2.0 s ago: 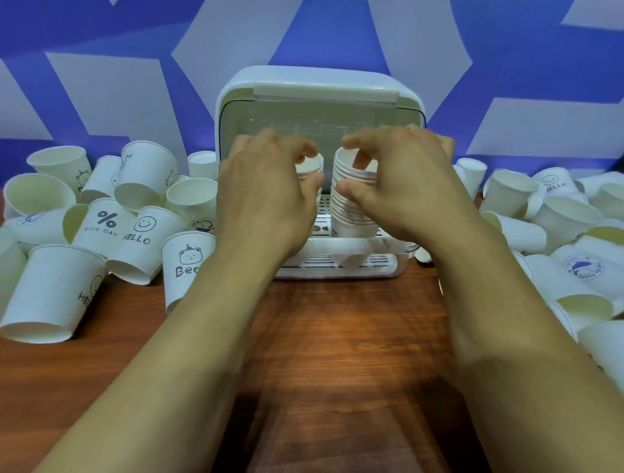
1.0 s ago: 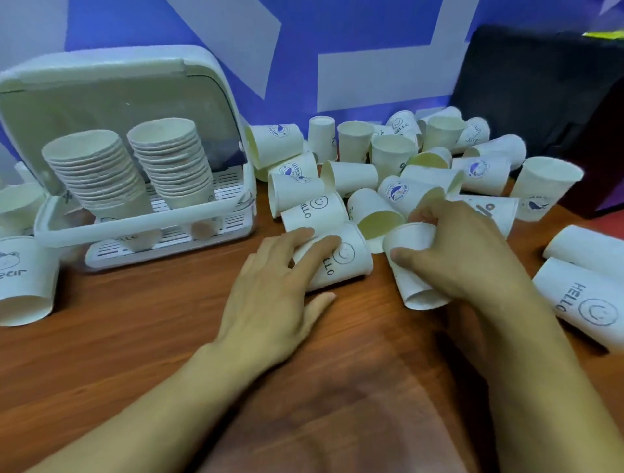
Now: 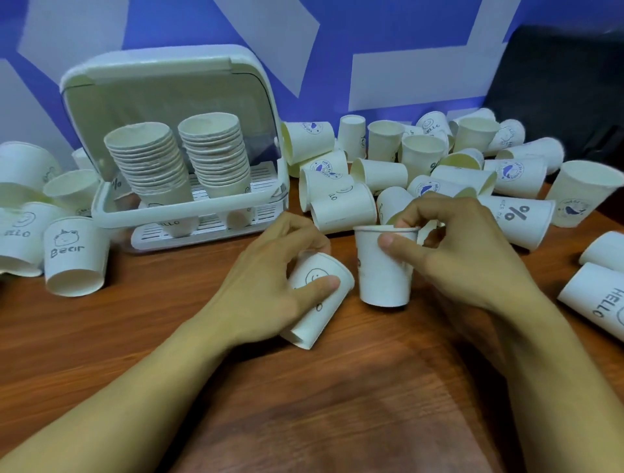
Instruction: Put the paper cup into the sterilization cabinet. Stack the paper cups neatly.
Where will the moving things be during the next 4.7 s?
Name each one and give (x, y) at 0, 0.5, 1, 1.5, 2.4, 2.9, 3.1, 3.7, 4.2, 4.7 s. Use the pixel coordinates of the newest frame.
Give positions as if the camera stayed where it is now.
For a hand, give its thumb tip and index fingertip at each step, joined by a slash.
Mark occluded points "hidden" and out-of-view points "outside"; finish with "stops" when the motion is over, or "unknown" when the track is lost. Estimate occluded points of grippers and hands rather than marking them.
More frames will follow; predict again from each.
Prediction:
white HELLO smiley paper cup: (317, 297) (226, 224) (41, 58) (25, 46) (114, 122) (137, 130) (139, 131) (144, 131) stops
white printed paper cup: (385, 265) (317, 177) (191, 30) (184, 106) (196, 121) (199, 122) (199, 122) (210, 125) stops
white HELLO smiley paper cup: (343, 209) (343, 209) (343, 209) (343, 209) (343, 209) (343, 209) (343, 209) (343, 209) (343, 209) (359, 209)
left hand: (338, 281)/(333, 259) (257, 188)/(242, 190) (53, 48)/(65, 49) (53, 64)/(63, 58) (114, 116)/(130, 119) (162, 159)/(152, 140) (164, 162)/(152, 140) (163, 129)/(133, 83) (345, 274)/(346, 234) (362, 217)/(384, 178)
right hand: (382, 238)/(398, 242) (339, 170)/(340, 189) (199, 22)/(191, 18) (174, 113)/(166, 112) (186, 128)/(178, 137) (187, 126)/(178, 131) (187, 125)/(177, 132) (209, 105)/(212, 80) (425, 198)/(432, 203) (395, 214)/(410, 196)

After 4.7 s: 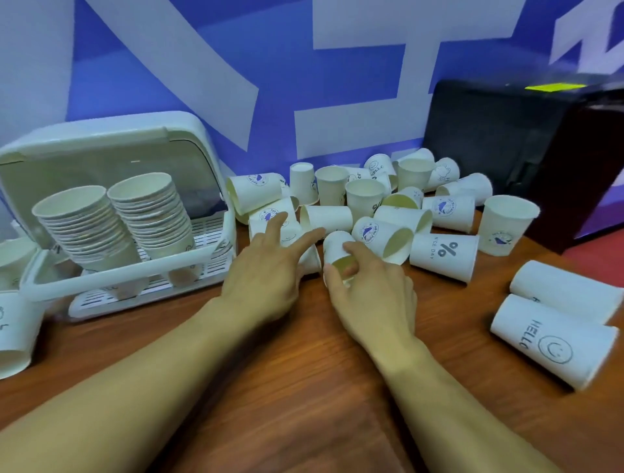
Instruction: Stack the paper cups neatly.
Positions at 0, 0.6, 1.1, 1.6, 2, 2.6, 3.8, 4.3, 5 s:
white HELLO smiley paper cup: (302, 256) (230, 239) (10, 144) outside (15, 161) (74, 199) (68, 200) stops
white HELLO smiley paper cup: (339, 254) (325, 254) (174, 138) (113, 165) (132, 184) (131, 184) (139, 184) stops
paper cup with blue whale logo: (271, 220) (271, 220) (271, 220) (271, 220) (271, 220) (271, 220) (271, 220) (276, 232) (181, 226)
paper cup with blue whale logo: (382, 239) (382, 239) (382, 239) (382, 239) (382, 239) (382, 239) (382, 239) (372, 234) (357, 236)
left hand: (304, 264)/(320, 226) (240, 262)/(229, 260) outside outside outside/(19, 161) (75, 211)/(79, 215) (284, 275)/(281, 256) (289, 252)/(281, 243) (168, 246)/(136, 216)
right hand: (329, 262)/(345, 241) (325, 260)/(337, 223) (186, 169)/(184, 133) (104, 165)/(80, 146) (114, 198)/(113, 188) (115, 208)/(108, 180) (347, 236)/(356, 219) (346, 247)/(369, 231) (353, 241)/(359, 234)

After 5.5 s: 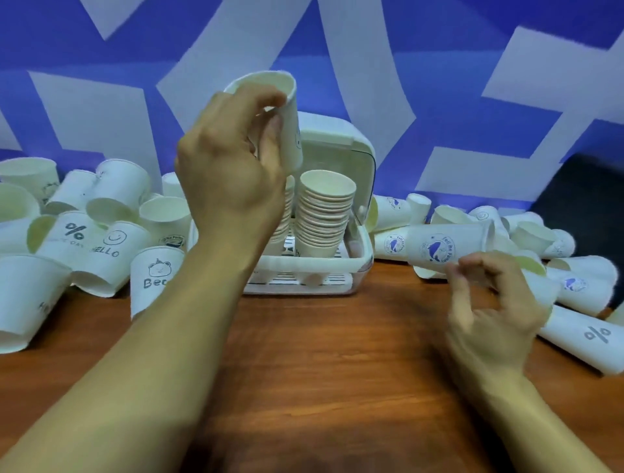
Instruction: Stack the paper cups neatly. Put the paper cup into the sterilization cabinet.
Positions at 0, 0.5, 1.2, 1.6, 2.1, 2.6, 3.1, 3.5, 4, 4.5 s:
paper cup with blue whale logo: (271, 117) (261, 128) (277, 176) (279, 174) (271, 176) stops
paper cup with blue whale logo: (449, 246) (356, 115) (331, 161) (320, 171) (319, 178) (324, 181) stops
paper cup with black lettering: (449, 262) (449, 262) (449, 262) (449, 262) (449, 262) (449, 262) (449, 262) (456, 264) (460, 286) (426, 294)
left hand: (273, 111)/(280, 93) (269, 125)/(277, 112) (258, 181)/(281, 178) (258, 181)/(281, 168) (275, 196)/(274, 191) (300, 191)/(286, 161) (458, 314)/(463, 298) (466, 282)/(460, 274) (455, 301)/(453, 299) (411, 302)/(411, 302)
right hand: (462, 264)/(463, 262) (373, 142)/(385, 101) (341, 178)/(309, 143) (338, 193)/(300, 154) (295, 204)/(297, 166) (309, 193)/(321, 147) (506, 289)/(517, 272) (503, 288)/(513, 271) (498, 289)/(507, 272) (475, 286)/(482, 270)

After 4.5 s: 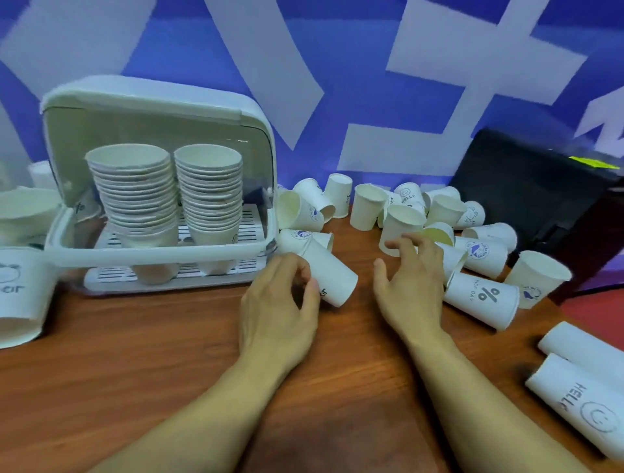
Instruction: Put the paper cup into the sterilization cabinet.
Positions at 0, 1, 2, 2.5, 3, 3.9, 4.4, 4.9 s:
paper cup with black lettering: (327, 273) (318, 259) (55, 61) (141, 148) (136, 153) stops
white printed paper cup: (401, 228) (337, 175) (209, 104) (202, 150) (208, 154) stops
paper cup with blue whale logo: (302, 241) (302, 241) hidden hidden hidden (336, 247) (360, 254) (356, 278)
white HELLO smiley paper cup: (449, 259) (449, 259) (449, 259) (449, 259) (449, 259) (449, 259) (434, 256) (404, 236)
left hand: (311, 283)/(307, 283) (305, 274)/(299, 261) (66, 61)/(73, 40) (131, 138)/(141, 139) (150, 129)/(136, 103) (340, 266)/(342, 263) (337, 280)/(343, 278) (344, 309)/(351, 306)
right hand: (381, 260)/(388, 244) (351, 191)/(331, 179) (211, 115)/(198, 79) (185, 160)/(161, 138) (172, 148)/(179, 108) (390, 258)/(400, 238) (405, 258)/(437, 246) (403, 258)/(423, 240)

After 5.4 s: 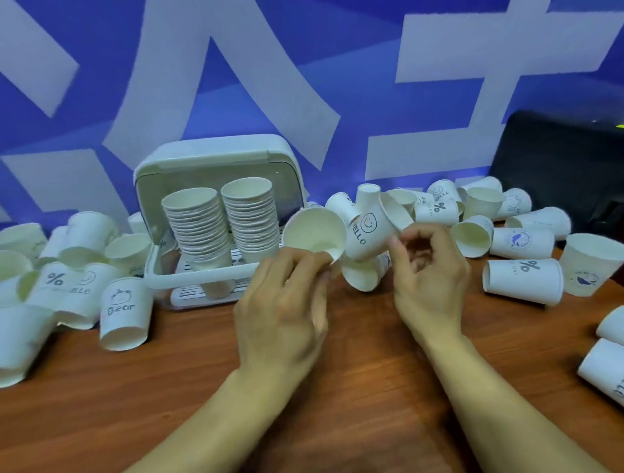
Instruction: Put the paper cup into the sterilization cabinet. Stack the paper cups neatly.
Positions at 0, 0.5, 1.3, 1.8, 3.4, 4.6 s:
paper cup with blue whale logo: (314, 235) (100, 126) (181, 187) (166, 181) stops
white HELLO smiley paper cup: (375, 229) (264, 131) (246, 188) stops
paper cup with blue whale logo: (366, 271) (366, 271) (366, 271) hidden (406, 263) (165, 139)
paper cup with percent sign: (523, 280) (523, 280) (523, 280) (523, 280) (500, 259) (242, 140)
left hand: (322, 267)/(325, 261) (128, 145)/(134, 141) (188, 198)/(197, 216) (249, 196)/(251, 191) (390, 274)/(388, 269) (152, 129)/(157, 126)
right hand: (396, 235)/(404, 237) (269, 133)/(264, 122) (243, 190)/(241, 202) (306, 194)/(303, 188) (493, 264)/(517, 249) (247, 144)/(233, 125)

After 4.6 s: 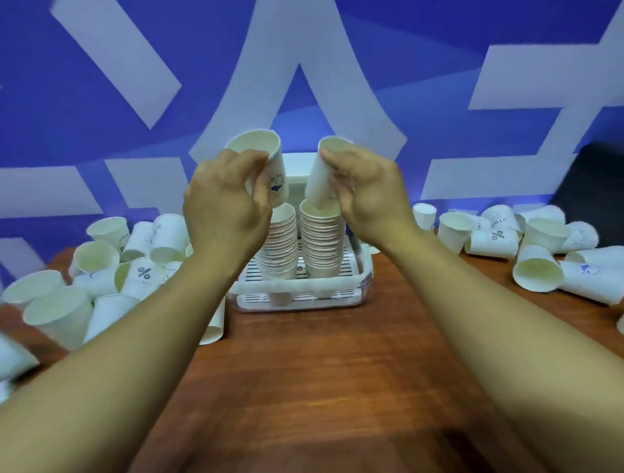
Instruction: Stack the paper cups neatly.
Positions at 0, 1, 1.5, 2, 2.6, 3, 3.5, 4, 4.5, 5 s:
paper cup with blue whale logo: (261, 166) (275, 212) stops
paper cup with percent sign: (329, 171) (314, 206) (322, 205) (322, 205) (322, 205) (322, 205) (322, 205) (322, 205) (322, 205) hidden
white HELLO smiley paper cup: outside outside outside outside outside (601, 359) (360, 230) (277, 227) (254, 165) (274, 178)
white paper cup with black print: outside outside outside outside outside outside (429, 227) (378, 226) (342, 157) (315, 191)
left hand: (264, 165)/(265, 159) (288, 241)/(284, 206) (428, 317)/(427, 277) outside outside (622, 380)/(612, 371) (375, 233)/(361, 231) (272, 220)/(268, 218) (249, 160)/(248, 158) (275, 174)/(274, 173)
right hand: (338, 179)/(325, 158) (302, 244)/(301, 200) (439, 328)/(456, 283) outside outside outside (450, 247)/(466, 202) (390, 241)/(391, 196) (350, 173)/(337, 136) (322, 199)/(305, 190)

